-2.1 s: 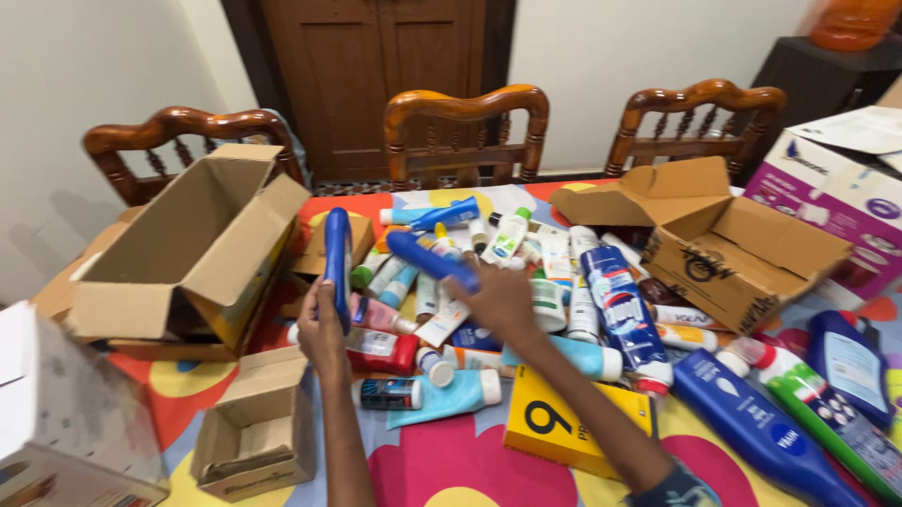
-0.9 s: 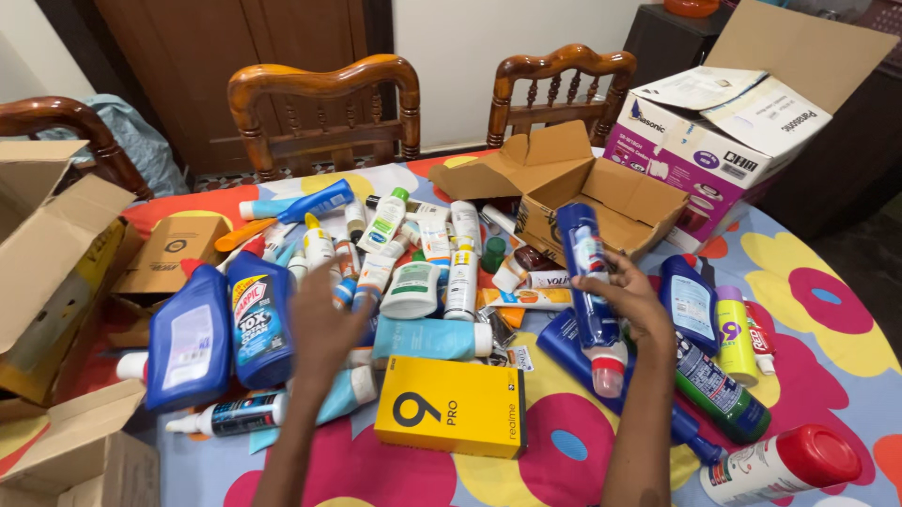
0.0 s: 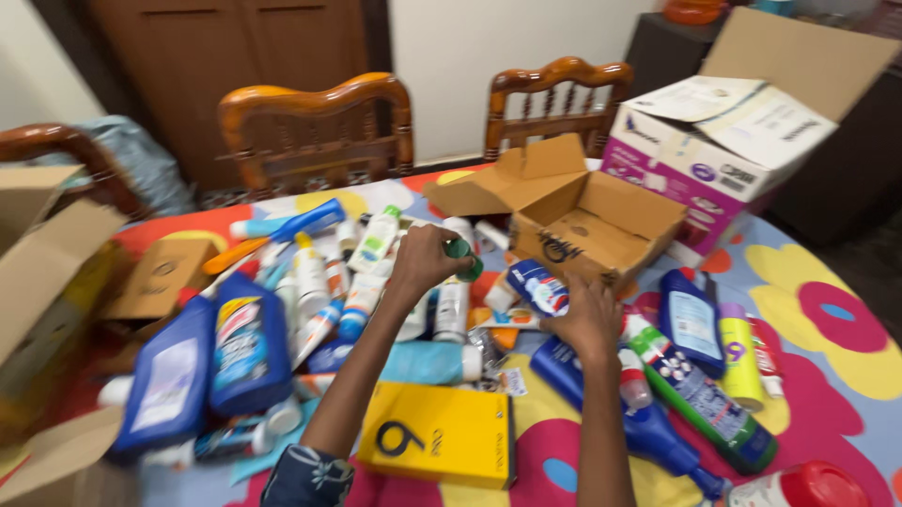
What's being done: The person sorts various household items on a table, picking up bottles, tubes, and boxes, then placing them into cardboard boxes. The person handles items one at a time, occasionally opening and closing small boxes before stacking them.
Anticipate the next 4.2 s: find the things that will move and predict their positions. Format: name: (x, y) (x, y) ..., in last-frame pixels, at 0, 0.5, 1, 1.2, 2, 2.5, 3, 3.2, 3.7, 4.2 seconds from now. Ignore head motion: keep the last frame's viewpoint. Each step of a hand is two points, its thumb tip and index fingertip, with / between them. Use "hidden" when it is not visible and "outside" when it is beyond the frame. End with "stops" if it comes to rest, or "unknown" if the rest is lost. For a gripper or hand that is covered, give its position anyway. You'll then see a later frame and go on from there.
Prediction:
blue Domex bottle: (550, 299) (562, 320) stops
small dark green bottle: (462, 258) (238, 449) outside outside outside stops
small clear bottle with white cap: hidden hidden hidden hidden hidden hidden (411, 250) (413, 237) (373, 293) (386, 348)
Dettol pump bottle: (400, 307) (400, 307) (400, 307) (400, 307) (398, 302) (356, 316) (361, 314) (363, 316) (355, 324) (346, 331)
left hand: (469, 264)/(459, 243) (245, 468)/(247, 416) outside/(233, 504) outside/(256, 475) (413, 324)/(392, 300) (360, 327)/(346, 308) (374, 358)/(366, 316) (382, 364)/(366, 319) (409, 326)/(361, 259) (410, 380)/(418, 351)
right hand: (542, 327)/(569, 272) (439, 344)/(455, 287) (438, 354)/(457, 300) (454, 348)/(476, 297) (458, 331)/(468, 301) (463, 291)/(468, 277) (416, 265)/(419, 247) (417, 236)/(426, 222) (385, 293)/(364, 268) (392, 325)/(416, 318)

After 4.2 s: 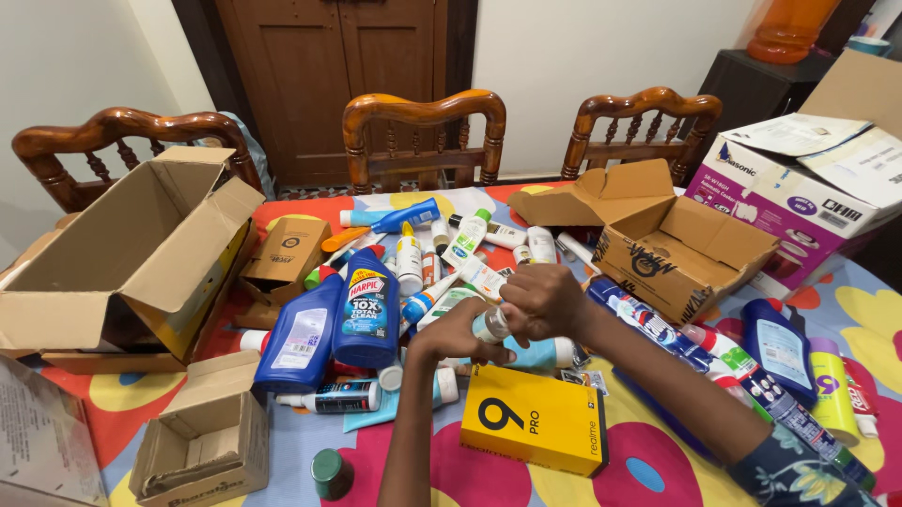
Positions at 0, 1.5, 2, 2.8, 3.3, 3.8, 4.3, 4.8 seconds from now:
small clear bottle with white cap: (493, 325) (410, 388) (325, 395) (294, 442) (303, 445) (281, 452) stops
left hand: (507, 358)/(515, 334) (426, 415)/(422, 399) (346, 403)/(337, 385) (331, 432)/(311, 412) (323, 439)/(317, 410) (325, 432)/(251, 384) (487, 335)/(463, 290) (482, 337)/(464, 302)
right hand: (503, 304)/(522, 302) (414, 352)/(419, 349) (318, 418)/(311, 377) (278, 464)/(244, 422) (306, 449)/(302, 431) (308, 413)/(305, 375) (503, 304)/(506, 290) (517, 269)/(517, 252)

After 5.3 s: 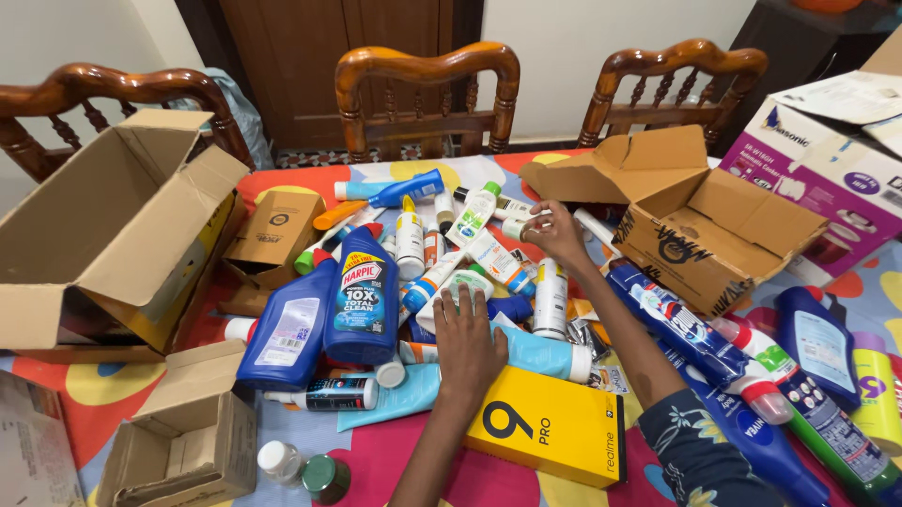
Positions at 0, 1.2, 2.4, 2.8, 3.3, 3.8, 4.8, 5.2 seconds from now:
blue Domex bottle: (676, 323) (676, 323) (676, 323) (712, 291) (733, 307) (586, 316) (593, 334) (593, 334)
small brown bottle with white cap: (523, 228) (350, 485) (350, 499) hidden hidden hidden hidden hidden
open brown Nykaa cardboard box: (716, 239) (716, 239) (716, 239) (716, 239) (716, 239) (716, 239) (755, 194) (787, 115)
left hand: (497, 330)/(475, 291) (313, 345)/(311, 317) (581, 396)/(591, 362) (581, 350)/(579, 327) (572, 350)/(570, 330) (560, 344)/(551, 323) (561, 348)/(549, 336) (561, 348)/(551, 335)
right hand: (523, 235)/(534, 213) (349, 474)/(338, 465) (716, 303)/(714, 293) (688, 316)/(713, 286) (710, 331)/(736, 291) (568, 327)/(608, 303) (841, 178)/(863, 178) outside

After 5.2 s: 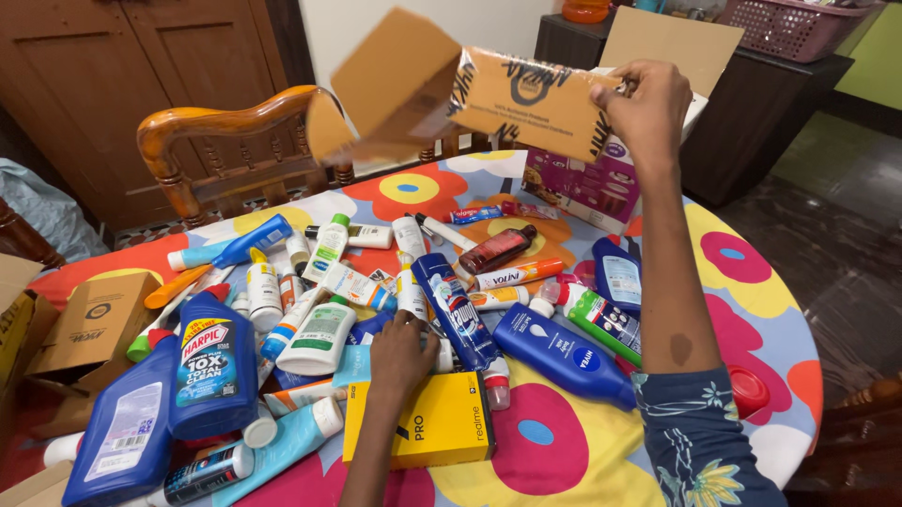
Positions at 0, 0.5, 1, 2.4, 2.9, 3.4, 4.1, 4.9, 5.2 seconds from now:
blue Domex bottle: (457, 317) (457, 317) (457, 317) (580, 251) (482, 309) (480, 300) (473, 317) (481, 302) (481, 302)
open brown Nykaa cardboard box: (533, 106) (534, 93) (531, 119) (506, 207) stops
white and yellow spray bottle: (411, 294) (411, 294) (411, 294) (411, 294) (411, 294) (404, 300) (381, 285) (421, 292) (410, 304)
Dettol pump bottle: (318, 338) (318, 338) (318, 338) (318, 338) (318, 338) (318, 338) (318, 338) (329, 314) (320, 334)
left hand: (433, 337)/(424, 329) (432, 337)/(423, 328) (430, 337)/(421, 329) (427, 332)/(422, 328) (420, 327)/(412, 318) (411, 308)/(390, 301) (361, 279)/(375, 284) (352, 347)/(314, 299) (343, 364)/(317, 314)
right hand: (594, 90)/(614, 75) (595, 99)/(611, 95) (589, 125)/(597, 123) (581, 229)/(580, 198) (459, 304)/(482, 259) (460, 325)/(483, 260) (442, 321)/(450, 255) (444, 327)/(411, 301) (428, 309)/(392, 283)

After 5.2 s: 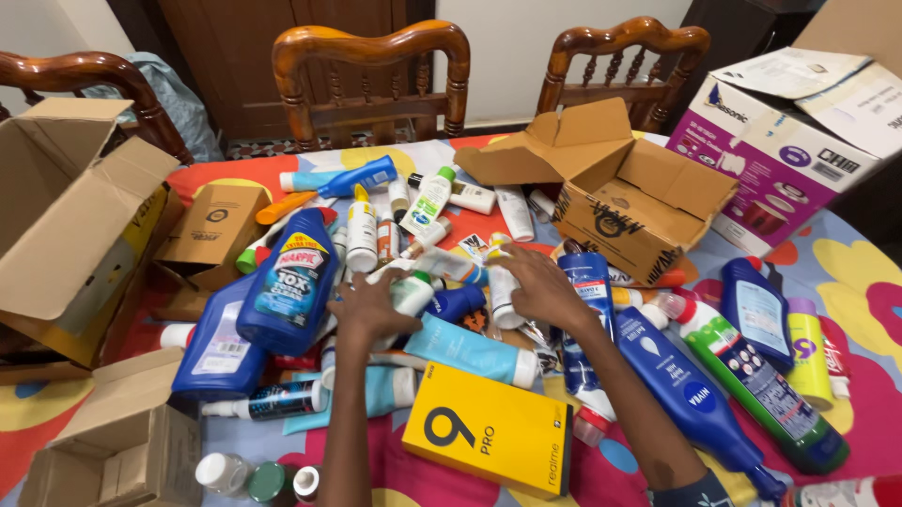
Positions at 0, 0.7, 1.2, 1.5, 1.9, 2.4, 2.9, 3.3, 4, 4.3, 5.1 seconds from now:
blue cleaner bottle with pale label: (225, 338) (225, 338) (225, 338) (225, 338) (225, 338) (225, 338) (316, 259) (374, 208) (546, 212) stops
blue Harpic 10X bottle: (290, 282) (290, 282) (290, 282) (290, 282) (309, 299) (492, 236) (484, 206) stops
Dettol pump bottle: (406, 299) (356, 268) (252, 237) (256, 232) (235, 239) (209, 239) (110, 267) (96, 288) (103, 298) (118, 289) (154, 274)
white tube with orange and blue band: hidden (318, 245) (178, 236) (193, 233) (166, 242) (146, 243) (11, 280) (17, 304) (22, 305) (36, 295) (69, 271)
white sunscreen tube with blue cap: (448, 265) (513, 231) (498, 237) (498, 237) (498, 237) hidden hidden hidden hidden hidden hidden
white tube with orange stripe and blue cap: hidden hidden (355, 297) (355, 297) (355, 297) (355, 297) (355, 297) (355, 297) (353, 302) (427, 222) (423, 253)
white bottle with yellow pump: (361, 232) (361, 232) (361, 220) (376, 203) stops
left hand: (417, 332)/(402, 272) (367, 271)/(302, 228) (239, 247)/(154, 238) (246, 239)/(168, 230) (222, 247)/(140, 241) (199, 250)/(118, 243) (91, 295)/outside (90, 307)/outside (87, 315)/outside (101, 309)/(9, 300) (134, 296)/(42, 276)
right hand: (518, 297)/(487, 260) (514, 244)/(541, 230) (364, 262)/(360, 229) (431, 190)/(426, 180) (359, 298)/(293, 270) (537, 266)/(488, 207) (281, 302)/(259, 289) (424, 217)/(394, 193) (392, 337)/(327, 316) (436, 237)/(424, 223) (454, 256)/(438, 253)

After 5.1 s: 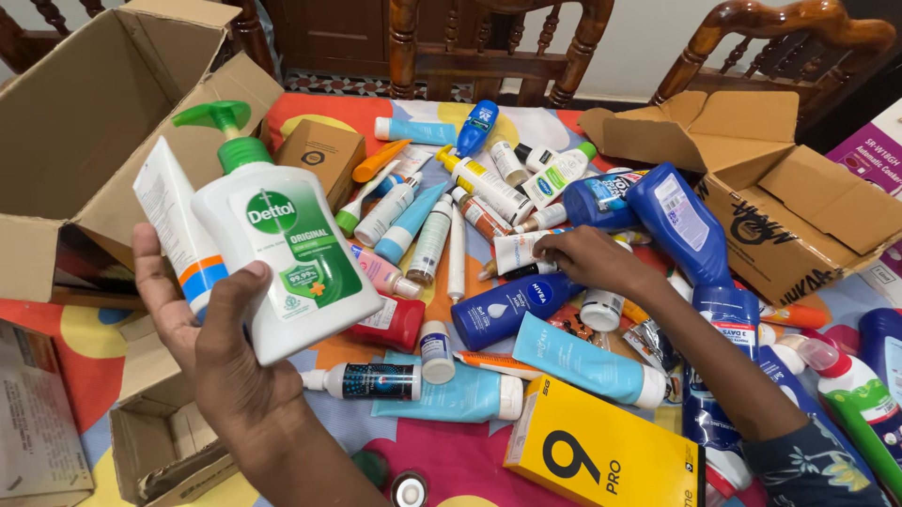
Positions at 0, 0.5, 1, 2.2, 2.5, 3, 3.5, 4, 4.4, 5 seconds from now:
Dettol pump bottle: (285, 255) (329, 260) (363, 301) (596, 298) (681, 317) (634, 349) stops
white tube with orange and blue band: (179, 225) (214, 220) (227, 255) (468, 288) (463, 262) (464, 277) (466, 290) (466, 290) hidden hidden
white tube with orange stripe and blue cap: (524, 251) (540, 227) (551, 249) (551, 249) (551, 249) (551, 249) (551, 249) (551, 249) hidden hidden
dark dropper bottle: (527, 270) (557, 269) (494, 472) outside stops
yellow realme phone box: (603, 448) (603, 448) (603, 448) (603, 448) (603, 448) (603, 448) (701, 432) (814, 421) (776, 464) (561, 489)
wide light blue tube with white cap: (585, 361) (585, 361) (585, 361) (585, 361) (585, 361) (585, 361) (585, 361) (616, 425) (549, 278) (536, 271)
left hand: (255, 274)/(149, 226) (291, 283)/(183, 205) (325, 341)/(195, 222) (499, 337)/(444, 264) (486, 294)/(441, 234) (485, 319)/(486, 296) (492, 417)/(502, 362) (573, 427)/(599, 381) (537, 296)/(507, 255) (522, 296)/(484, 260)
right hand: (557, 259)/(538, 252) (559, 272)/(540, 249) (489, 458)/(478, 393) (645, 359)/(605, 335) (696, 344)/(700, 322) (575, 499)/(572, 387) (741, 483)/(698, 381) (901, 495)/(834, 422) outside/(801, 425) (618, 411)/(611, 346)

